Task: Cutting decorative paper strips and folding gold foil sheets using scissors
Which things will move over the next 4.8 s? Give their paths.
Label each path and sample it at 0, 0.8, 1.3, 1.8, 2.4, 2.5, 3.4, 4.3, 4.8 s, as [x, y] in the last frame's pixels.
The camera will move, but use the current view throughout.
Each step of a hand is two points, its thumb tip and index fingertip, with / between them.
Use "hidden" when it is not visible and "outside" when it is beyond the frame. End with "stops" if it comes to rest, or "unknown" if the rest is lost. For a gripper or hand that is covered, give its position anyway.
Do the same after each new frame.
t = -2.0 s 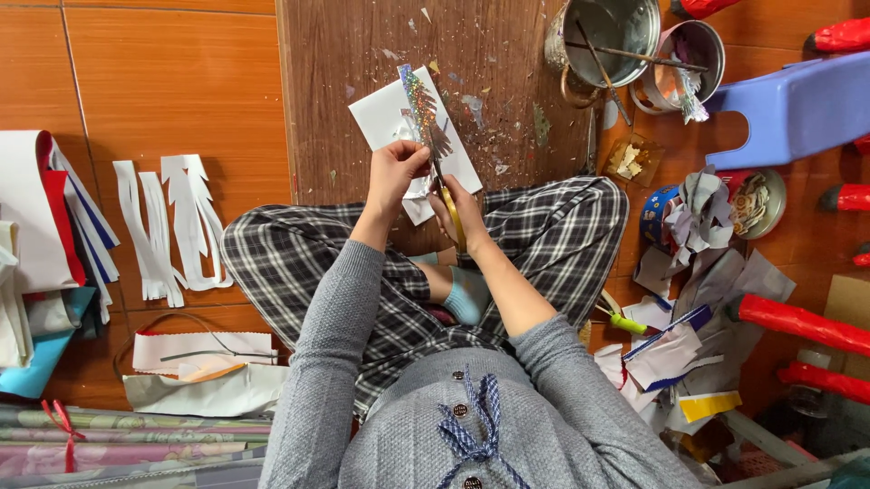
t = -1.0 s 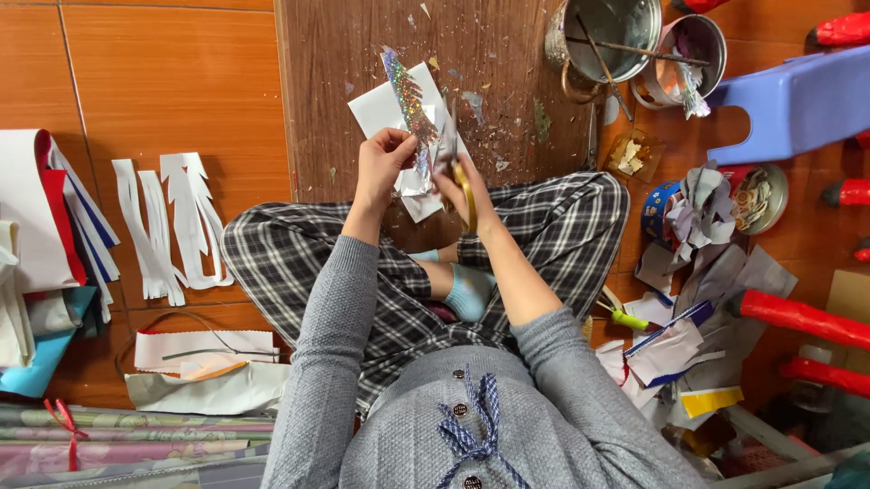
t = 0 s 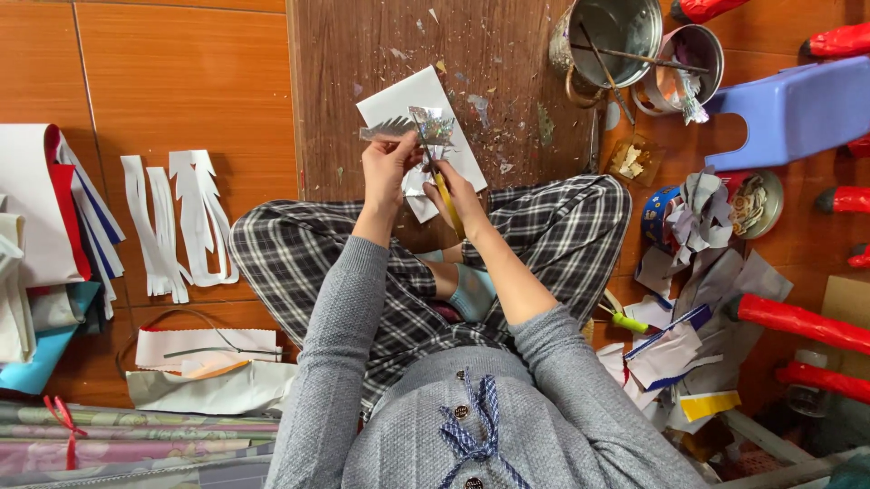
gold-handled scissors: [435, 170] [442, 180] [444, 182] [444, 175] [446, 179] [446, 181] [466, 187] [450, 179] [447, 180]
fringed silver holographic strip: [405, 130] [414, 131] [433, 134] [441, 139] [440, 146] [440, 149] [394, 124] [421, 147] [423, 152]
left hand: [415, 133]/[409, 138] [415, 133]/[408, 142] [402, 126]/[399, 132] [423, 137]/[420, 145] [422, 139]/[416, 147] [423, 140]/[416, 146] [387, 105]/[389, 104] [426, 134]/[429, 133] [422, 137]/[426, 137]
right hand: [422, 186]/[425, 167] [431, 191]/[432, 185] [430, 192]/[432, 180] [430, 183]/[432, 180] [432, 193]/[431, 187] [433, 189]/[433, 185] [455, 195]/[458, 197] [433, 189]/[437, 186] [430, 187]/[434, 187]

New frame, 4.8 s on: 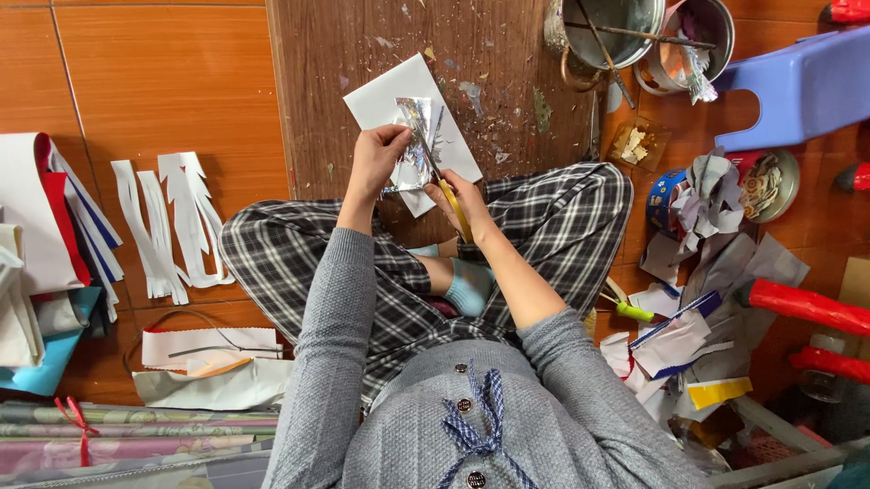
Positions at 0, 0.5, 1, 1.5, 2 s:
gold-handled scissors: [439, 177] [444, 170] [483, 134] [549, 102] [549, 102]
fringed silver holographic strip: [415, 147] [404, 144] [387, 150] [386, 152] [406, 147]
left hand: [413, 132]/[418, 131] [397, 126]/[404, 130] [392, 118]/[392, 110] [385, 111]/[392, 107] [415, 138]/[415, 106]
right hand: [424, 183]/[429, 182] [431, 177]/[437, 172] [459, 152]/[476, 122] [469, 115]/[467, 99] [435, 142]/[435, 126]

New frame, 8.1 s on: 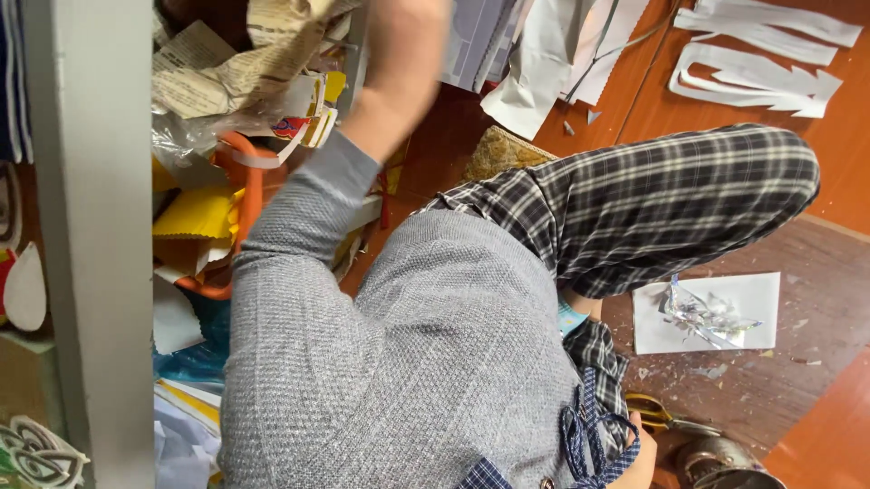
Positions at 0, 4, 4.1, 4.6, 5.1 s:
white paper sheet: [707, 312] outside outside outside outside
bunch of silver foil cutouts: [704, 315] outside outside stops
gold holographic foil sheet: hidden outside outside [697, 384] [813, 308]
left hand: [461, 68]/[469, 63] outside outside [681, 371]/[688, 372] [857, 296]/outside
right hand: [636, 450]/[621, 464] outside outside [693, 395]/[696, 389] [750, 373]/[752, 365]

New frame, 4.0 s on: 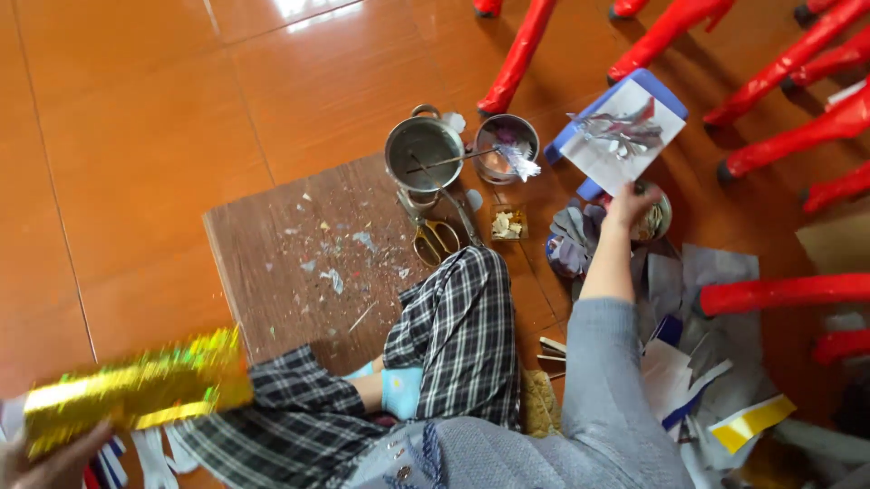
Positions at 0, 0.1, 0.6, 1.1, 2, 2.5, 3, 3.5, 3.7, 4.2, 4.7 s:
gold holographic foil sheet: [139, 391] [167, 356] [332, 333] [226, 340] [242, 325] [239, 316] [219, 303] [215, 300] [251, 289] [304, 267] [317, 276]
short white paper strip: hidden hidden [217, 292] [217, 292] [617, 134] [644, 131] [624, 158] stops
left hand: [119, 435]/[119, 409] [153, 407]/[149, 374] [306, 405]/[309, 386] [195, 343]/[176, 331] [200, 332]/[187, 315] [202, 331]/[192, 320] [201, 334]/[195, 336] [191, 336]/[179, 336] [186, 331]/[180, 333] [254, 328]/[251, 324] [272, 339]/[262, 318]
right hand: [630, 179]/[647, 182] [619, 199]/[638, 194] [357, 295]/[355, 290] [309, 288]/[309, 280] [618, 150]/[623, 153] [654, 143]/[657, 141] [332, 322]/[324, 330] [303, 320]/[308, 309] [343, 296]/[348, 287] [379, 245]/[378, 246] [392, 254]/[393, 244]

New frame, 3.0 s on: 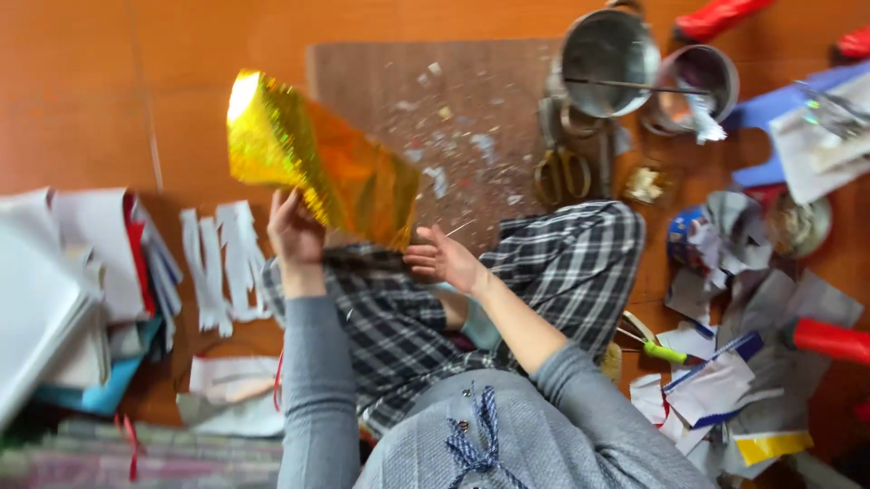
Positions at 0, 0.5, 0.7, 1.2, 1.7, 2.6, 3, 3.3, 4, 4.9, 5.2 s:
gold holographic foil sheet: [324, 163] [331, 160] [368, 160] [422, 152] [424, 166] [422, 159] [424, 167] [422, 153] stops
left hand: [298, 191]/[292, 192] [299, 194]/[284, 189] [291, 184]/[280, 183] [343, 200]/[339, 194] [361, 218]/[354, 192] [363, 209]/[379, 179] [388, 206]/[400, 190] [375, 195]/[379, 182] [347, 150]/[340, 158] [369, 155]/[384, 123] [423, 159]/[424, 134]
right hand: [437, 224]/[419, 228] [416, 214]/[423, 205] [459, 202]/[467, 193] [519, 159]/[517, 159] [511, 170]/[515, 158] [508, 169]/[508, 163] [493, 185]/[500, 159] [502, 159]/[500, 158] [497, 133]/[504, 118] [499, 124]/[505, 117] [498, 125]/[504, 118]

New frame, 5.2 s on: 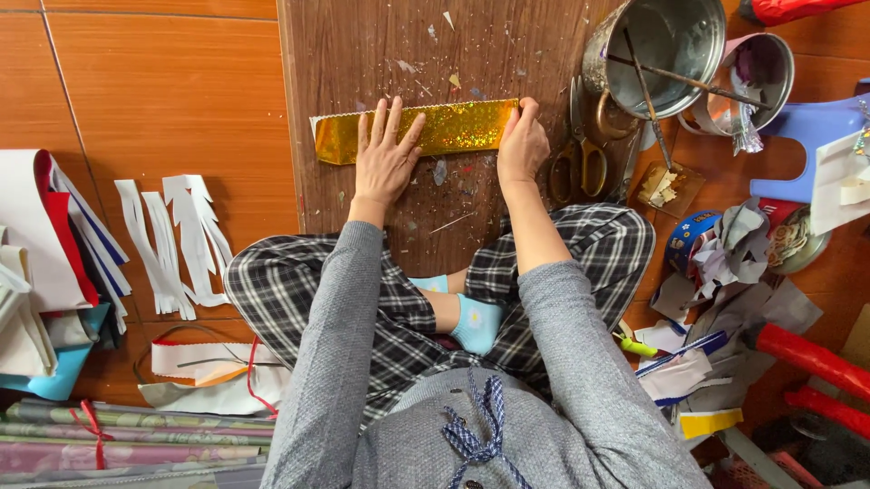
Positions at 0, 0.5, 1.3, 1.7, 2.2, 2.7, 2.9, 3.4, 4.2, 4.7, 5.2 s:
gold holographic foil sheet: [419, 132] [419, 130] [422, 135] [425, 136] [439, 140] [455, 151] [465, 159] [443, 105] [315, 163] [414, 216] [423, 242]
dark metal knife: [629, 166] [629, 166] [629, 166] [629, 166] [629, 166] [629, 166] [629, 166] [629, 166] [630, 145] [652, 150] hidden
left hand: [421, 146]/[424, 113] [410, 147]/[424, 108] [353, 165]/[308, 106] [335, 172]/[284, 109] [335, 173]/[342, 108] [387, 155]/[364, 121] [404, 187]/[375, 146] [420, 193]/[395, 152] [342, 230]/[323, 199] [393, 272]/[386, 234] [405, 295]/[397, 258]
right hand: [514, 111]/[522, 104] [439, 165]/[433, 152] [516, 185]/[521, 146] [520, 179]/[522, 147] [524, 139]/[542, 115] [526, 146]/[540, 142] [516, 157]/[568, 139] [455, 184]/[455, 174] [604, 181]/[630, 166] [611, 178]/[619, 166] [470, 218]/[471, 200]

